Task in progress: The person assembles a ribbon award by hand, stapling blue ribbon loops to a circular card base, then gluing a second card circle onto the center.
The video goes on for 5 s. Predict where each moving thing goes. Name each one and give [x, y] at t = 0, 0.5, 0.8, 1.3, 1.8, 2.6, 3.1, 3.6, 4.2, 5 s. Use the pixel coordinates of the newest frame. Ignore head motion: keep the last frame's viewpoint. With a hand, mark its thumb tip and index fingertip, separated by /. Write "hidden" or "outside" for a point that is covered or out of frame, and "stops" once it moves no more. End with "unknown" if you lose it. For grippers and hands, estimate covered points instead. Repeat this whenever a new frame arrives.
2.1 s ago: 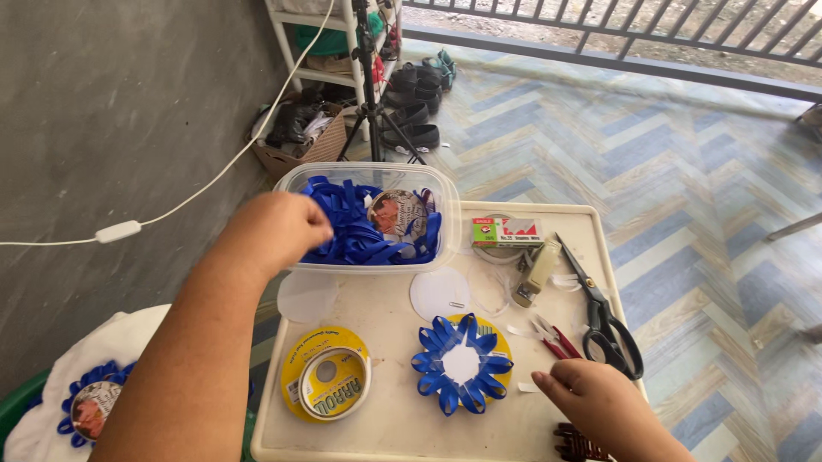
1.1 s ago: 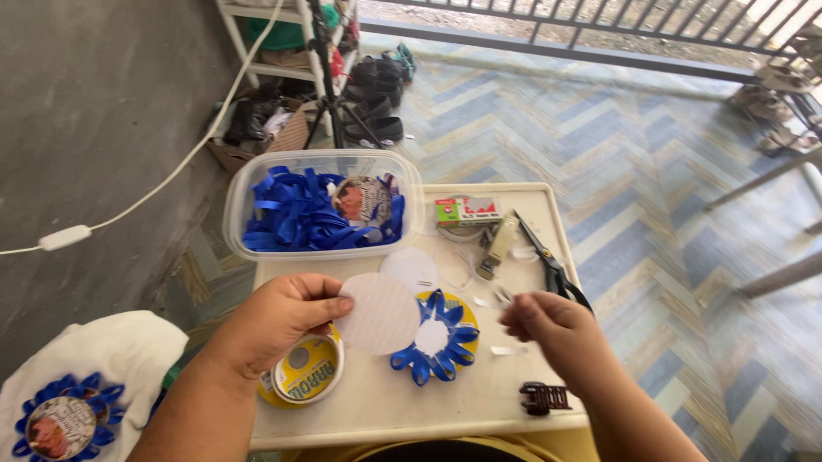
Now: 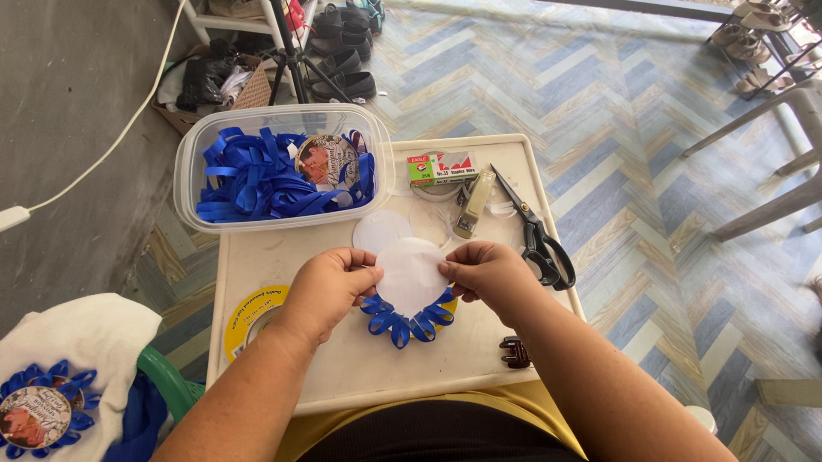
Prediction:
white card circle: [411, 273] [413, 280] [413, 286] [414, 293] [414, 295] [415, 296] [416, 295] [414, 295] [430, 301] [408, 288]
blue ribbon rosette: [408, 317] [408, 317] [408, 317] [408, 317] [408, 317] [408, 317] [408, 317] [408, 317] [408, 317] [404, 292]
left hand: [380, 269]/[380, 265] [381, 280]/[382, 281] [384, 283]/[383, 286] [386, 294]/[379, 292] [386, 297]/[378, 293] [387, 298]/[380, 294] [388, 297]/[380, 293] [388, 297]/[380, 292] [414, 302]/[428, 279] [427, 330]/[432, 291]
right hand: [442, 264]/[442, 267] [443, 270]/[443, 276] [444, 274]/[451, 277] [438, 282]/[450, 281] [438, 285]/[450, 285] [439, 286]/[449, 285] [439, 285]/[450, 285] [439, 287]/[450, 285] [440, 287]/[458, 275] [449, 299]/[422, 275]

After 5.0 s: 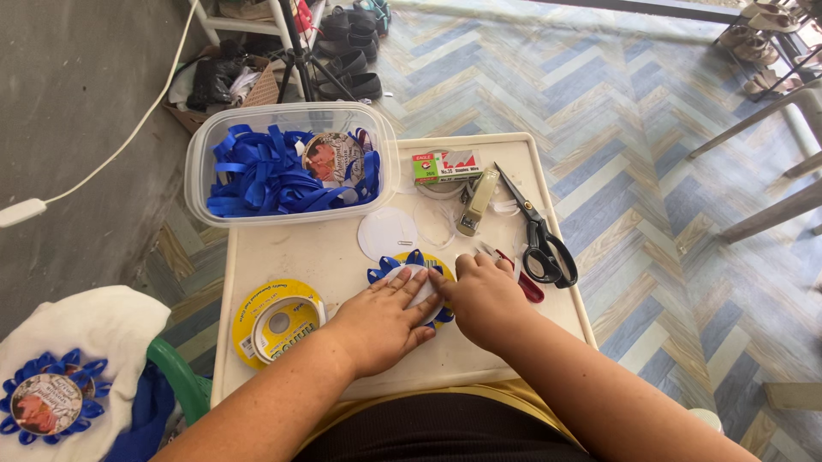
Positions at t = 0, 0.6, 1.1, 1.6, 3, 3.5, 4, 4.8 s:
white card circle: [416, 287] [412, 300] [408, 301] [409, 303] [412, 304] [426, 311] [419, 307] hidden
blue ribbon rosette: [412, 290] [412, 303] [410, 304] [409, 304] [408, 307] [418, 309] [418, 310] [413, 288]
left hand: [433, 330]/[440, 292] [406, 353]/[401, 317] [409, 359]/[401, 328] [407, 366]/[402, 326] [401, 371]/[402, 326] [435, 348]/[420, 276] [421, 336]/[407, 268] [388, 304]/[390, 298]
right hand: [457, 300]/[430, 275] [458, 311]/[435, 277] [421, 318]/[416, 288] [425, 304]/[413, 276] [430, 331]/[426, 311] [463, 266]/[457, 249] [468, 286]/[463, 262] [473, 331]/[447, 256]

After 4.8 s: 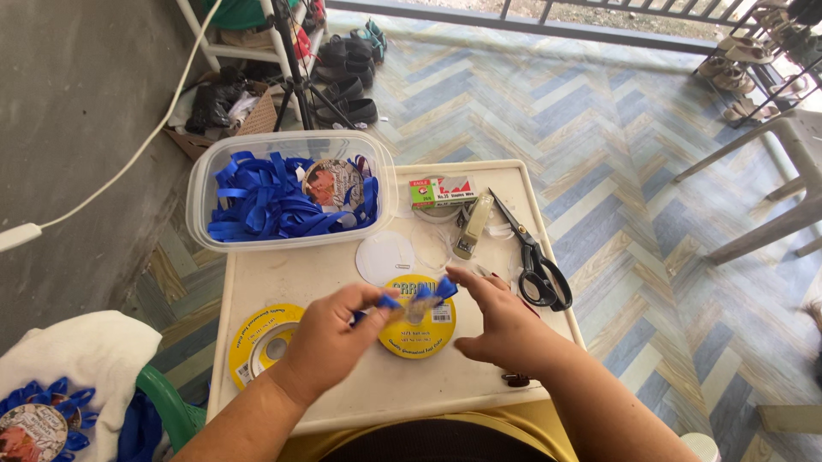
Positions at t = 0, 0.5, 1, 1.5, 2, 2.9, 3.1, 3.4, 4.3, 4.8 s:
blue ribbon rosette: [411, 299] [402, 290] [338, 223] [260, 258] [286, 262] [64, 393] stops
white card circle: [384, 258] [384, 258] [384, 258] [384, 258] [384, 258] [384, 258] [384, 258] [384, 258] [416, 239] [454, 298]
left hand: [386, 316]/[388, 311] [372, 303]/[375, 282] [331, 227]/[332, 207] [250, 251]/[253, 246] [271, 260]/[240, 238] [404, 289]/[409, 279] [389, 286]/[396, 287] [369, 261]/[370, 255] [380, 261]/[370, 247] [418, 294]/[424, 275]
right hand: [469, 342]/[442, 269] [432, 293]/[433, 257] [495, 301]/[496, 252] [584, 348]/[581, 326] [623, 380]/[616, 347] [576, 270]/[571, 246] [552, 282]/[548, 261] [546, 285]/[540, 266] [472, 302]/[467, 285] [452, 290]/[448, 280]

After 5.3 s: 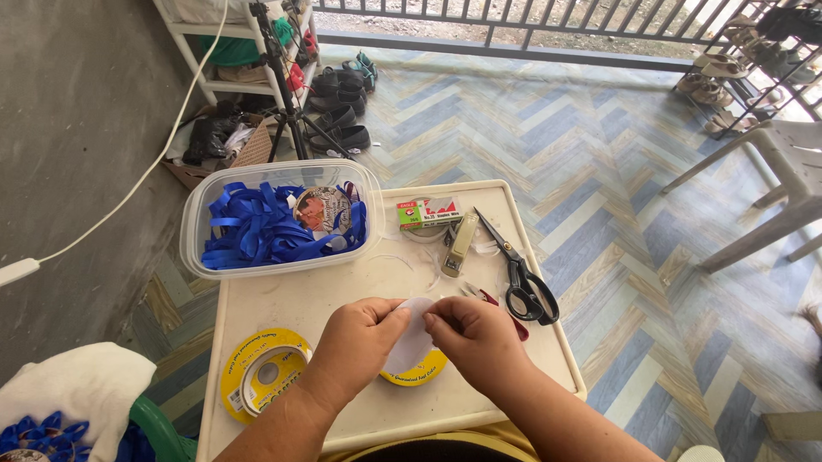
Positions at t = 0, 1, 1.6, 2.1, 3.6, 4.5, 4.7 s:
white card circle: [410, 336] [429, 343] [429, 340] [434, 339] [436, 317] [438, 304] [430, 334]
left hand: [407, 312]/[415, 310] [422, 321]/[425, 318] [424, 320]/[427, 315] [427, 319]/[430, 314] [407, 309]/[408, 301] [401, 316]/[406, 302] [414, 330]/[422, 313]
right hand: [429, 324]/[428, 321] [431, 318]/[432, 312] [432, 316]/[434, 310] [432, 314]/[434, 308] [456, 302]/[457, 297] [452, 310]/[449, 283] [441, 329]/[432, 295]

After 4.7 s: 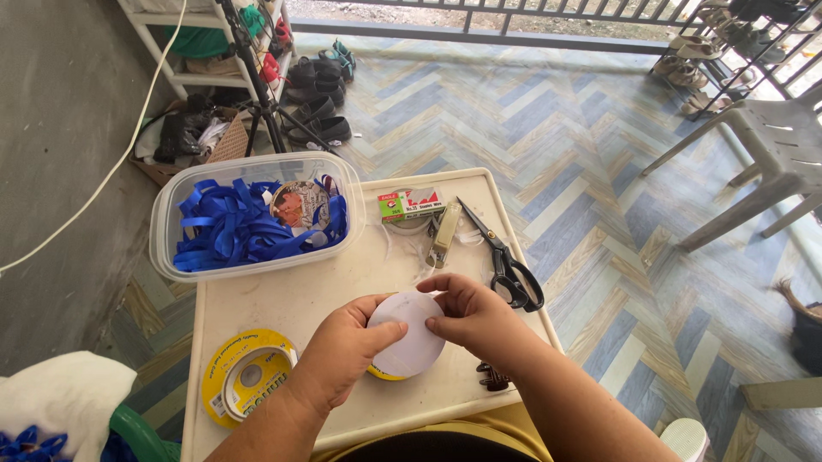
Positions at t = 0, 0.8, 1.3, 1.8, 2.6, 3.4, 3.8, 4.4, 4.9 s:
white card circle: [406, 334] [414, 338] [421, 340] [419, 341] [416, 340] [414, 335] [414, 334] [402, 315] [397, 296]
left hand: [401, 325]/[409, 307] [419, 336]/[424, 306] [425, 340]/[430, 307] [428, 343]/[433, 311] [426, 342]/[431, 309] [418, 333]/[425, 306] [421, 336]/[424, 303] [394, 309]/[408, 295] [379, 296]/[393, 286]
right hand: [428, 323]/[419, 289] [427, 311]/[426, 303] [431, 311]/[428, 302] [428, 309]/[427, 304] [427, 312]/[426, 302] [428, 304]/[429, 297] [429, 308]/[426, 299] [472, 285]/[474, 280] [460, 299]/[461, 297]

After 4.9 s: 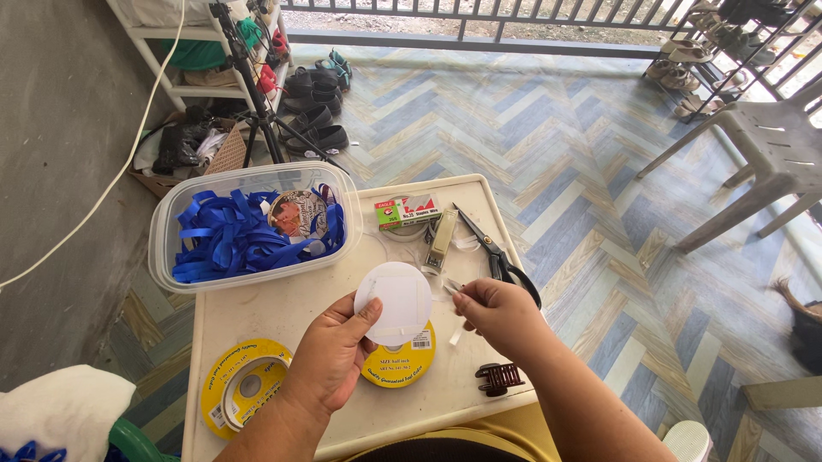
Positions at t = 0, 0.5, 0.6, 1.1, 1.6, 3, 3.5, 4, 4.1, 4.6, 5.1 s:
white card circle: [393, 303] [427, 312] [427, 332] [415, 346] [417, 348] [420, 351] [417, 348] [412, 335] stops
left hand: [375, 304]/[389, 293] [412, 345]/[409, 301] [405, 335]/[403, 300] [396, 328]/[411, 337] [404, 333]/[419, 324] [404, 332]/[418, 327] [401, 328]/[414, 324] [397, 319]/[411, 309] stops
right hand: [456, 305]/[458, 302] [432, 314]/[434, 277] [439, 331]/[433, 288] [428, 342]/[419, 283] [425, 325]/[422, 316] [421, 324]/[422, 318] [420, 323]/[417, 315] [419, 311]/[415, 299] stops

